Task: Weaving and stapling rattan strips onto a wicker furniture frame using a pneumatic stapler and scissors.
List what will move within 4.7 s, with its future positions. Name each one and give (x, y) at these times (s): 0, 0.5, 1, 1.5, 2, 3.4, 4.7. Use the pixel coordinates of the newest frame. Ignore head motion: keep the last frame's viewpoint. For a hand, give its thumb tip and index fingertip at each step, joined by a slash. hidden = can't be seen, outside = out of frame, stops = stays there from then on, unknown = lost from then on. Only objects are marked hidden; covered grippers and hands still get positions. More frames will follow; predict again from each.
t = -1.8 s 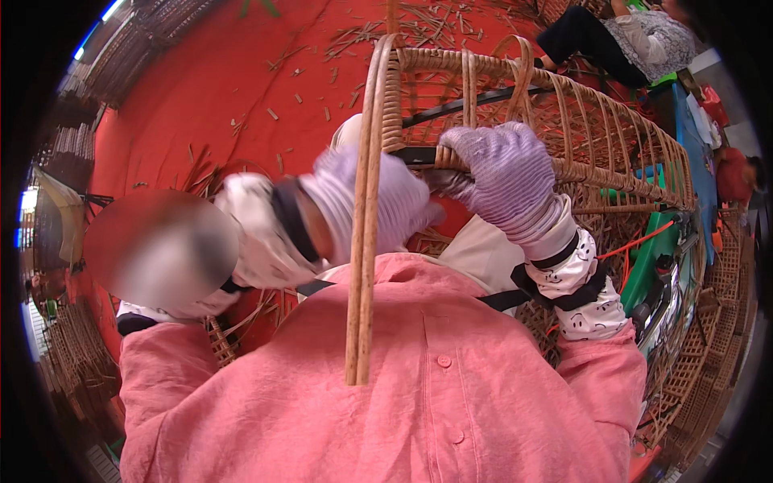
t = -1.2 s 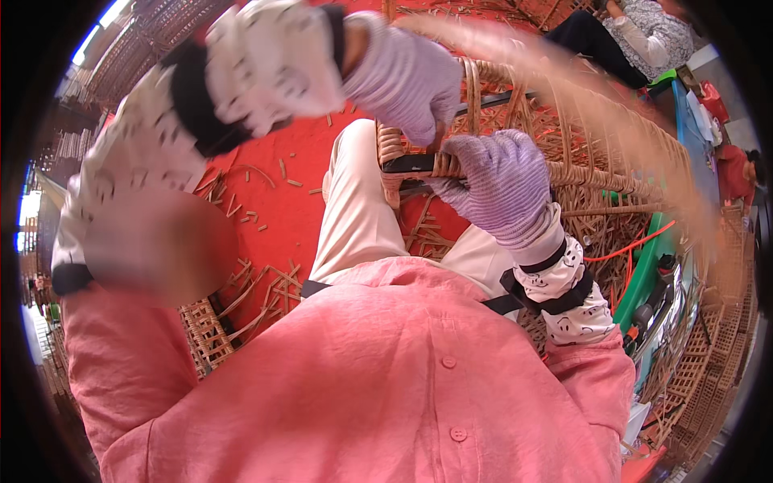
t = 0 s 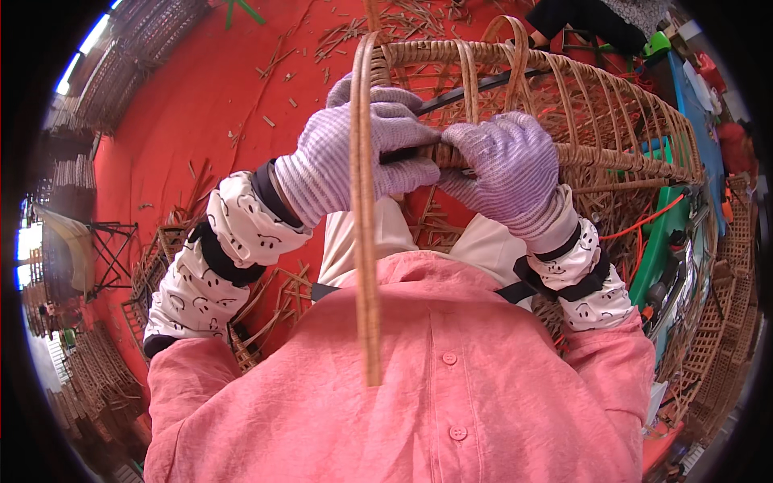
wicker basket frame: (550, 115) (550, 107) (562, 114) (568, 113) (568, 112) (545, 116) (520, 96)
gray pneumatic stapler: (662, 272) hidden hidden hidden hidden (680, 240) (597, 156)
rattan strip: (467, 85) (475, 81) (458, 67) (457, 61) (464, 55) (489, 94) (489, 81)
left hand: (422, 178)/(425, 132) (442, 177)/(441, 132) (425, 176)/(439, 145) (428, 172)/(464, 147) (436, 171)/(465, 142) (434, 173)/(477, 145) (436, 175)/(465, 141)
right hand: (429, 179)/(457, 139) (457, 157)/(458, 114) (447, 128)/(436, 117) (457, 128)/(442, 118) (457, 108)/(446, 89) (659, 315)/(658, 278) (586, 281)/(582, 228)

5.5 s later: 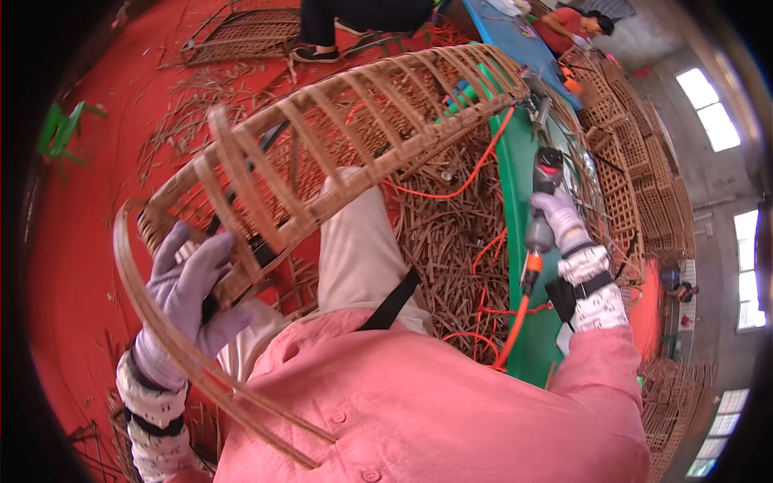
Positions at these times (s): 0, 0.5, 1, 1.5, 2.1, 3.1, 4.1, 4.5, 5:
wicker basket frame: (332, 151) (322, 159) (315, 152) (321, 143) (321, 143) (321, 143) (306, 152) (291, 159) (286, 174)
gray pneumatic stapler: (546, 193) (529, 192) stops
pink-handled scissors: hidden (569, 275) (559, 249) (617, 187) (377, 232) (349, 209) (269, 268) (253, 276) (262, 262)
rattan strip: (223, 211) (248, 196) hidden hidden hidden hidden (216, 230) (202, 250) (185, 253)
left hand: (258, 315)/(233, 239) (208, 283)/(204, 257) (227, 294)/(209, 257) (315, 379)/(307, 341) (345, 340)/(339, 321) (319, 428)/(321, 393) (227, 303)/(211, 273) (213, 296)/(211, 280) (194, 289)/(199, 275)
right hand: (534, 198)/(535, 199) (566, 247)/(578, 247) (563, 240)/(571, 255) (612, 219)/(600, 213) (383, 357)/(305, 262) (358, 303)/(291, 240) (302, 266)/(276, 223) (287, 276)/(266, 235) (306, 266)/(301, 222)

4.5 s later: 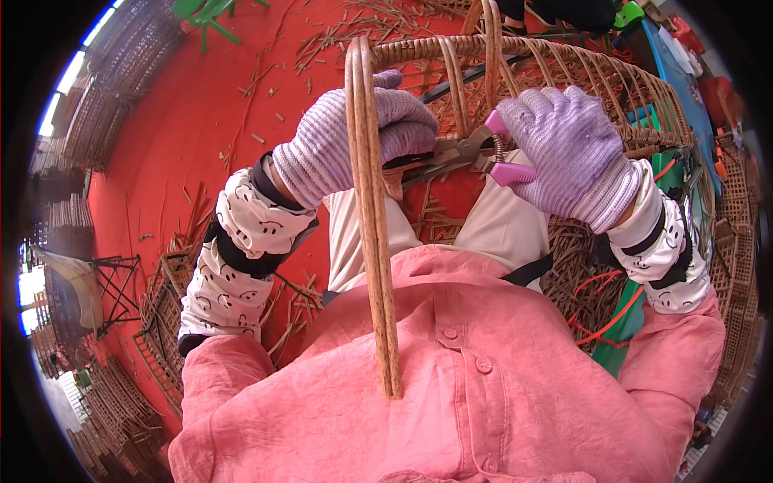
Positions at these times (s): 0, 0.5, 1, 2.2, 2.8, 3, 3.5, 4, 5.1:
wicker basket frame: (525, 85) (535, 88) (535, 83) (535, 83) (535, 83) (539, 90) (532, 86) (546, 93) (531, 92)
pink-handled scissors: (477, 149) (491, 142) (662, 284) hidden hidden (665, 301) stops
rattan strip: (374, 211) (374, 211) (326, 66) outside (452, 91) (457, 142) (442, 110) (426, 81) (409, 85)
rattan strip: (364, 211) (364, 211) (323, 83) (217, 16) outside outside outside (425, 172) (371, 205)
left hand: (425, 144)/(426, 132) (397, 132)/(410, 122) (366, 21)/(369, 3) (360, 35)/(350, 38) (389, 81)/(400, 55) (384, 79)/(400, 55) (404, 93)/(413, 85) (395, 108)/(387, 96) (411, 232)/(416, 220)
right hand: (499, 171)/(502, 124) (522, 171)/(536, 131) (659, 284)/(668, 290) outside/(413, 11) (457, 130)/(435, 104) (455, 160)/(455, 123) (466, 177)/(449, 161) (429, 196)/(427, 169) (416, 170)/(415, 128)

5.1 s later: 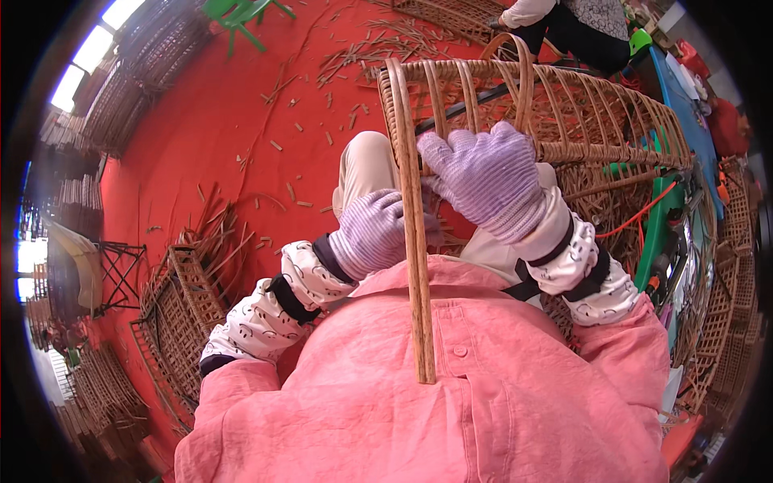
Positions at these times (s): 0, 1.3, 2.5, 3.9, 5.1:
wicker basket frame: (537, 115) (549, 119) (543, 116) (529, 95) (535, 100)
gray pneumatic stapler: (670, 235) (670, 235) (670, 235) (670, 235) (709, 224)
rattan strip: (435, 103) (438, 104) (435, 97) (439, 105) (423, 91)
left hand: (426, 235)/(431, 224) (423, 144)/(429, 130) (426, 179)/(426, 159) (414, 162)/(422, 146) (426, 154)/(446, 134)
right hand: (434, 180)/(436, 141) (442, 134)/(454, 101) (435, 130)/(444, 96) (622, 126)/(610, 123) (712, 237)/(707, 237)

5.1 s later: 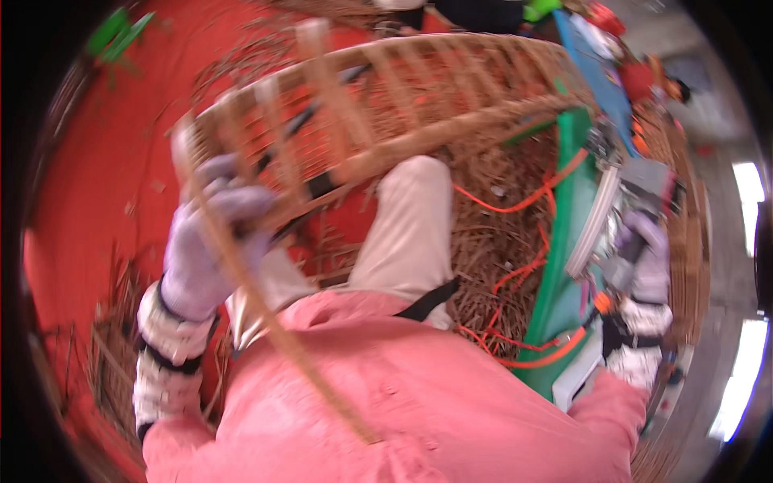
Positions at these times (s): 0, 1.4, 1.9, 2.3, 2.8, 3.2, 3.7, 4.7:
wicker basket frame: (386, 115) (348, 108) (388, 107) (411, 121) (430, 112) (370, 130) (376, 118) (383, 114)
gray pneumatic stapler: (634, 211) (351, 217) (601, 243) (600, 233) (608, 241) stops
pink-handled scissors: (586, 293) (586, 293) (586, 293) (586, 293) (589, 287) (583, 286) (401, 310) (297, 311)
rattan strip: (236, 151) (256, 169) hidden hidden hidden (238, 152) (229, 153) (249, 189)
left hand: (256, 226)/(267, 203) (288, 257)/(278, 207) (279, 255)/(272, 208) (264, 280)/(241, 239) (230, 255)/(227, 230) (280, 273)/(265, 206) (260, 224)/(272, 204) (196, 199)/(225, 142)
right hand: (638, 222)/(631, 220) (436, 331)/(421, 210) (589, 262)/(580, 259) (596, 255)/(607, 244) (580, 272)/(595, 278) (576, 288)/(594, 265) (468, 244)/(468, 193) (410, 223)/(394, 167)

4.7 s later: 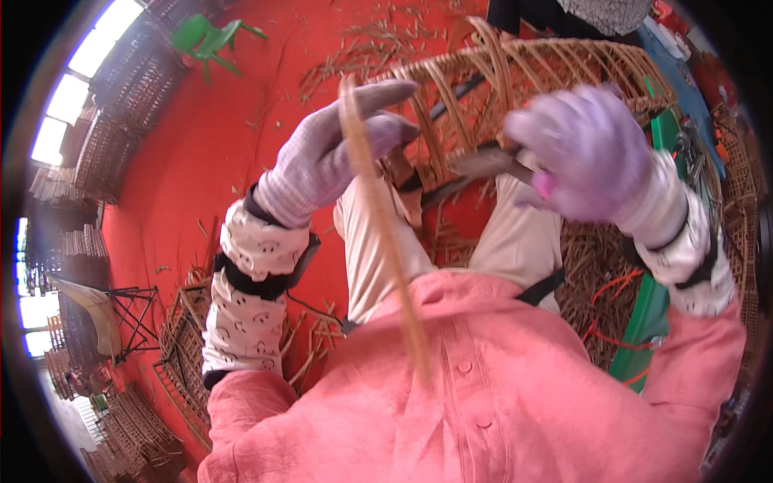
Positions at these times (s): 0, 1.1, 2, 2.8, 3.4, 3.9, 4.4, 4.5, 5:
pink-handled scissors: (507, 167) (684, 298) (684, 298) (562, 259) (534, 271) (689, 321) hidden hidden hidden
rattan strip: (377, 211) hidden (418, 241) (489, 140) (484, 155) (283, 121) (254, 127) (274, 140) (329, 150)
left hand: (384, 122)/(400, 93) (378, 160)/(378, 154) (451, 292)/(437, 274) (503, 174)/(507, 167) (497, 196)/(501, 184) (352, 167)/(360, 154) (328, 160)/(333, 148) (329, 158)/(336, 146) (354, 166)/(355, 147)
right hand: (543, 182)/(534, 129) (463, 248)/(446, 243) (656, 262)/(688, 253) (572, 286)/(542, 237) (543, 294)/(519, 259) (682, 310)/(699, 306) (669, 329)/(662, 329) (667, 334)/(665, 330) (630, 235)/(605, 193)

